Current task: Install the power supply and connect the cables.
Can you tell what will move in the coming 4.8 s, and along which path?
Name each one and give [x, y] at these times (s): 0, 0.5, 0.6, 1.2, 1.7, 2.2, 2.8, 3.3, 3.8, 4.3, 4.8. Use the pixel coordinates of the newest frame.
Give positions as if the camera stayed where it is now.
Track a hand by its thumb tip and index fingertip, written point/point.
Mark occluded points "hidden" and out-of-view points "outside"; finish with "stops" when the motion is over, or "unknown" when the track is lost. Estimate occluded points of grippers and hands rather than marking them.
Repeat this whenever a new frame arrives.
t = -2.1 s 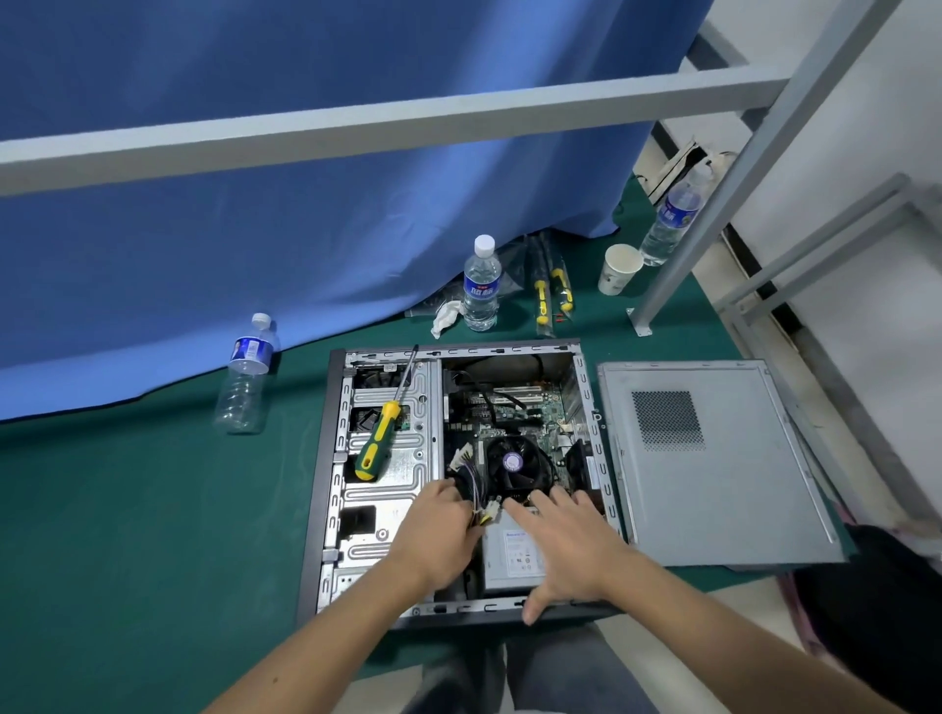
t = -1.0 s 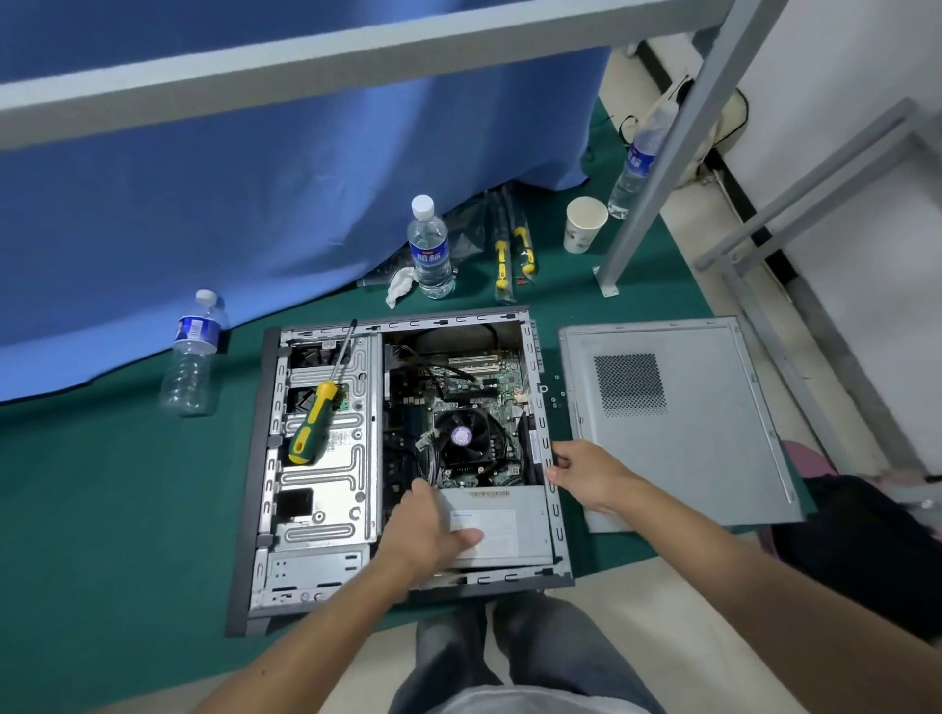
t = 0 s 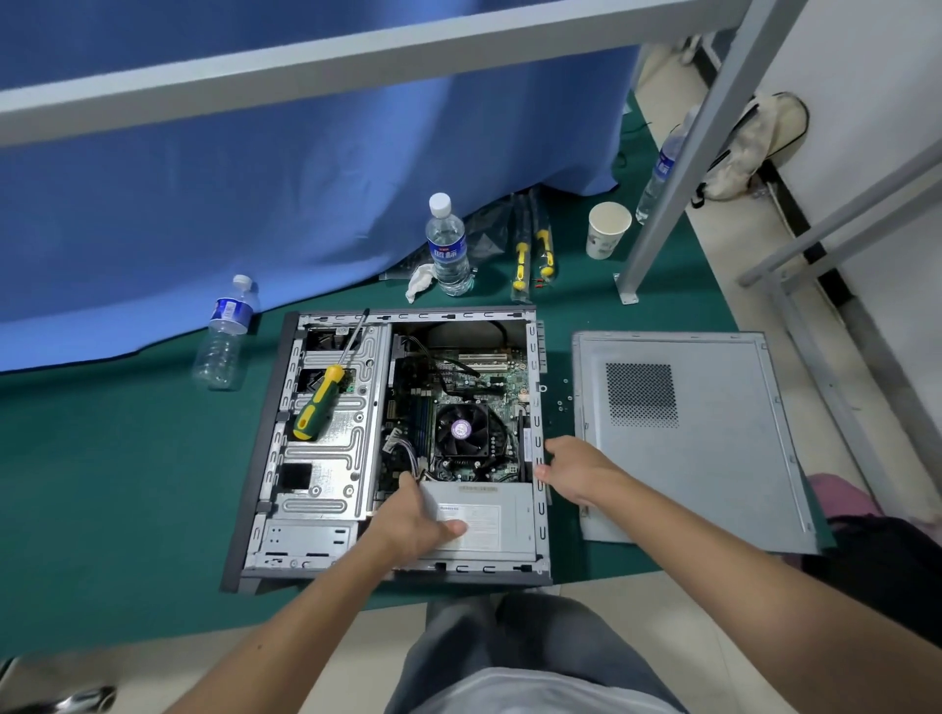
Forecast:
gray power supply unit: [475, 520] [474, 519] [478, 519] [474, 520] [473, 519] [460, 521] [454, 520] stops
left hand: [465, 521]/[413, 486] [464, 519]/[416, 485] [467, 519]/[420, 489] [459, 518]/[418, 489] [470, 510]/[415, 476] [448, 502]/[413, 493] [443, 501]/[406, 489] [437, 499]/[405, 489] [439, 501]/[407, 494] stops
right hand: [535, 464]/[548, 452] [533, 465]/[548, 438] [533, 466]/[548, 438] [537, 466]/[552, 463] [497, 499]/[541, 491] [486, 514]/[536, 487] [460, 514]/[492, 472] [460, 513]/[485, 478] [458, 515]/[481, 477] [447, 521]/[473, 482] [447, 517]/[473, 481]

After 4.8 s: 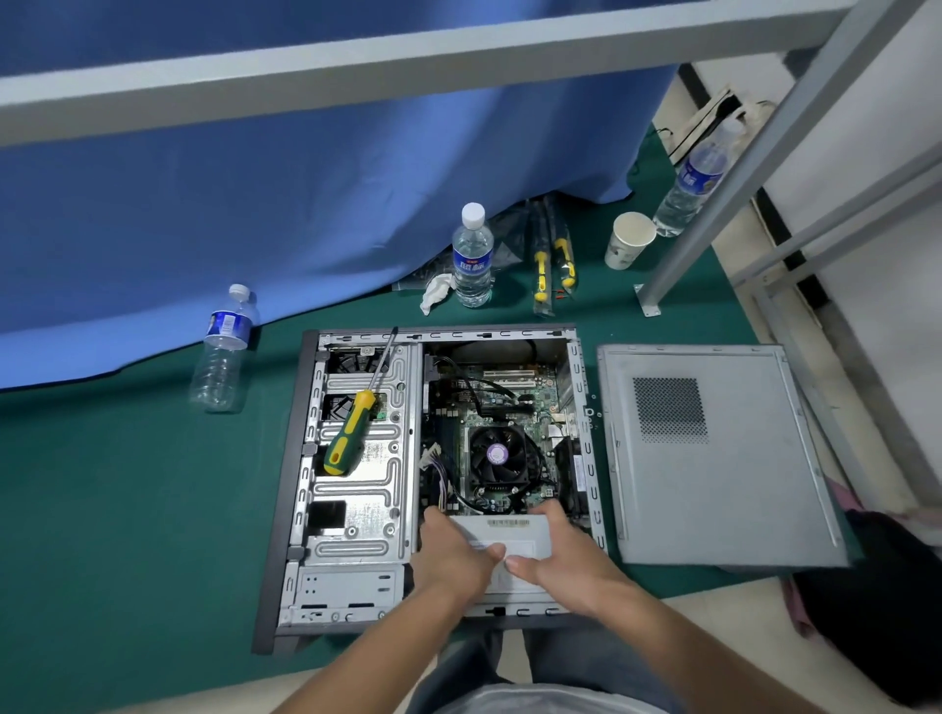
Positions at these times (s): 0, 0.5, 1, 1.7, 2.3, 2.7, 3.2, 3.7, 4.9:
gray power supply unit: [506, 554] [504, 556] [505, 556] [505, 570] [511, 572] [514, 570] [520, 569] [525, 569] [541, 569]
left hand: [498, 542]/[461, 533] [495, 543]/[456, 532] [493, 543]/[458, 535] [495, 559]/[459, 545] [499, 555]/[457, 537] [508, 558]/[458, 535] [517, 550]/[440, 516] [523, 567]/[483, 536] [538, 558]/[501, 533]
right hand: [504, 557]/[524, 515] [498, 563]/[519, 518] [500, 562]/[523, 518] [500, 582]/[521, 531] [521, 557]/[533, 533] [526, 552]/[535, 530] [585, 501]/[570, 487] [559, 411]/[586, 381] [573, 409]/[584, 389]

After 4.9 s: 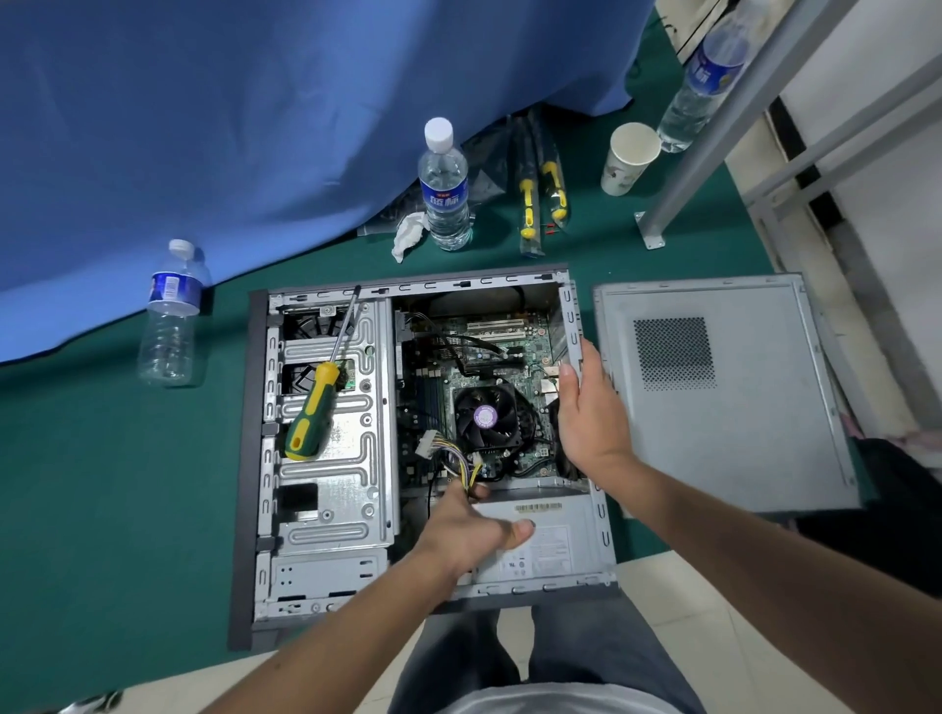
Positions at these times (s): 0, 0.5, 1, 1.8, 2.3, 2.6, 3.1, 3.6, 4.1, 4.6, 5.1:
small white CPU power connector with yellow-black wires: [475, 462] [495, 468] [493, 444] [517, 437] [518, 431] [525, 425] [494, 414] [484, 419] [499, 428] [514, 433] [505, 429]
wide motherboard power connector with multicolored wires: [428, 445] [439, 426] [439, 403] [430, 394] stops
left hand: [532, 529]/[491, 501] [504, 494]/[487, 494] [473, 452]/[476, 464] [481, 441]/[470, 400] [514, 432]/[515, 419] [514, 429]/[520, 427] [485, 425]/[492, 425] [470, 431]/[479, 420] [484, 432]/[504, 430] [502, 439]/[518, 429] [495, 443]/[513, 425]
right hand: [566, 364]/[579, 339] [565, 363]/[576, 338] [544, 395]/[539, 356] [517, 436]/[517, 431] [522, 295]/[545, 240] [524, 303]/[543, 250] stops

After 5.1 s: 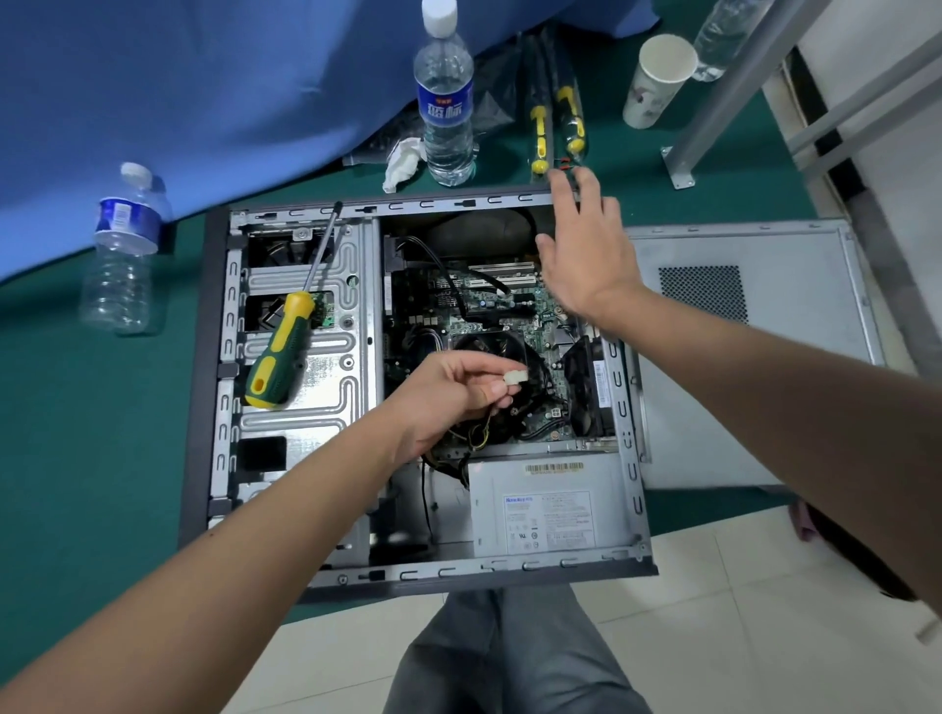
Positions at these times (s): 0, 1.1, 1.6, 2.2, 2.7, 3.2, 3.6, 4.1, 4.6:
small white CPU power connector with yellow-black wires: [515, 377] hidden hidden hidden hidden [532, 427] stops
wide motherboard power connector with multicolored wires: [425, 336] [425, 336] [425, 336] [425, 336] [425, 336] [425, 336] [425, 336] [425, 336] [427, 401]
left hand: [503, 394]/[525, 372] [541, 396]/[545, 394] [534, 389]/[541, 394] [550, 401]/[543, 403] [550, 406]/[540, 406] [460, 360]/[486, 320] [386, 355]/[377, 304] [379, 355]/[364, 306] [380, 353]/[365, 304]
right hand: [545, 233]/[559, 168] [541, 235]/[558, 167] [540, 236]/[559, 165] [535, 241]/[559, 166] [534, 242]/[558, 167] [536, 243]/[559, 168] [538, 242]/[559, 168] [541, 236]/[562, 162] [418, 352]/[407, 335]

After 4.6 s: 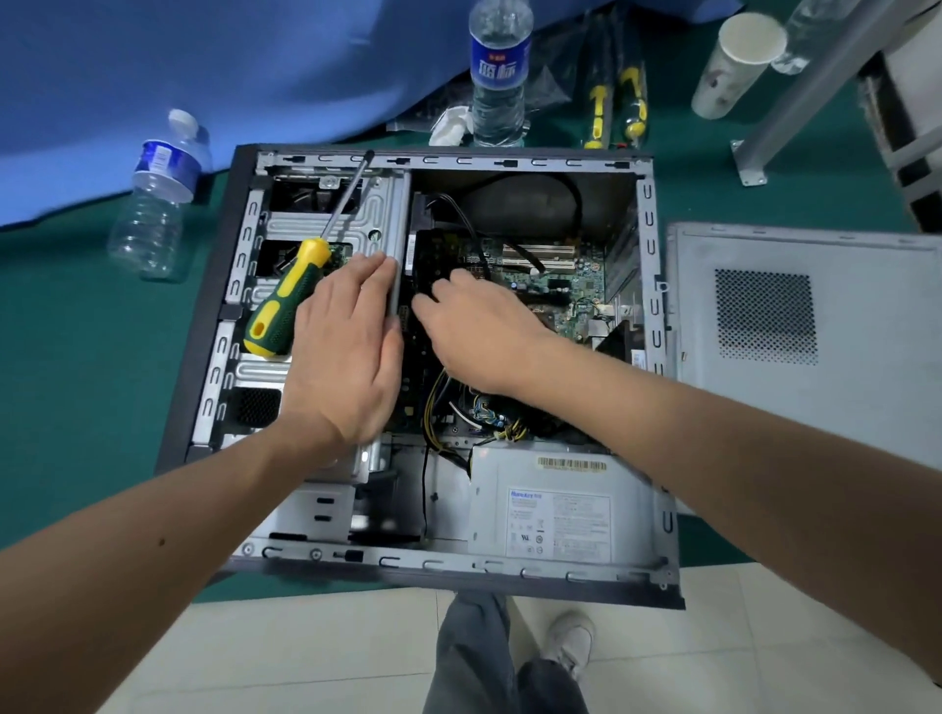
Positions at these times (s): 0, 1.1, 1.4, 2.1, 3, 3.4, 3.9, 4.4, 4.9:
wide motherboard power connector with multicolored wires: [439, 380] [449, 351] [452, 358] [453, 363] [452, 355] [458, 350] [450, 346] [445, 347] [440, 349]
right hand: [435, 322]/[426, 304] [441, 304]/[433, 300] [447, 316]/[436, 317] [452, 318]/[444, 324] [435, 311]/[425, 317] [429, 307]/[431, 305] [444, 296]/[437, 296] [432, 302]/[435, 299] [424, 306]/[427, 298]

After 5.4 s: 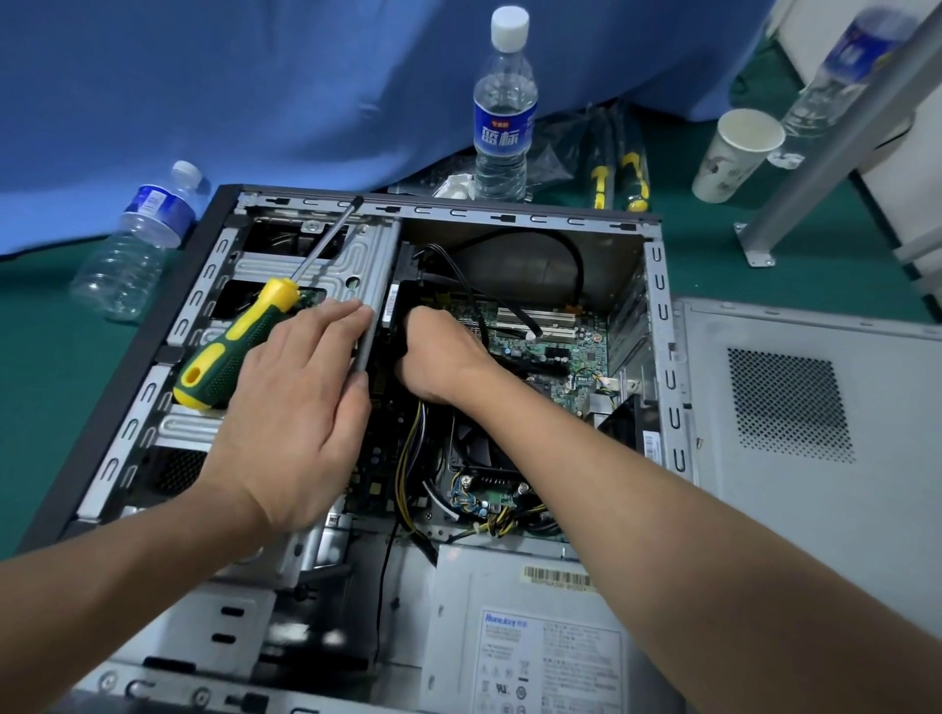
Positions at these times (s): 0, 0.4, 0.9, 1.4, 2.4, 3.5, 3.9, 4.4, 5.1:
right hand: [403, 363]/[404, 360] [408, 357]/[407, 352] [415, 362]/[414, 356] [411, 363]/[409, 356] [406, 359]/[402, 355] [372, 359]/[378, 339] [374, 358]/[382, 345] [379, 346]/[384, 338] [391, 336]/[396, 322]

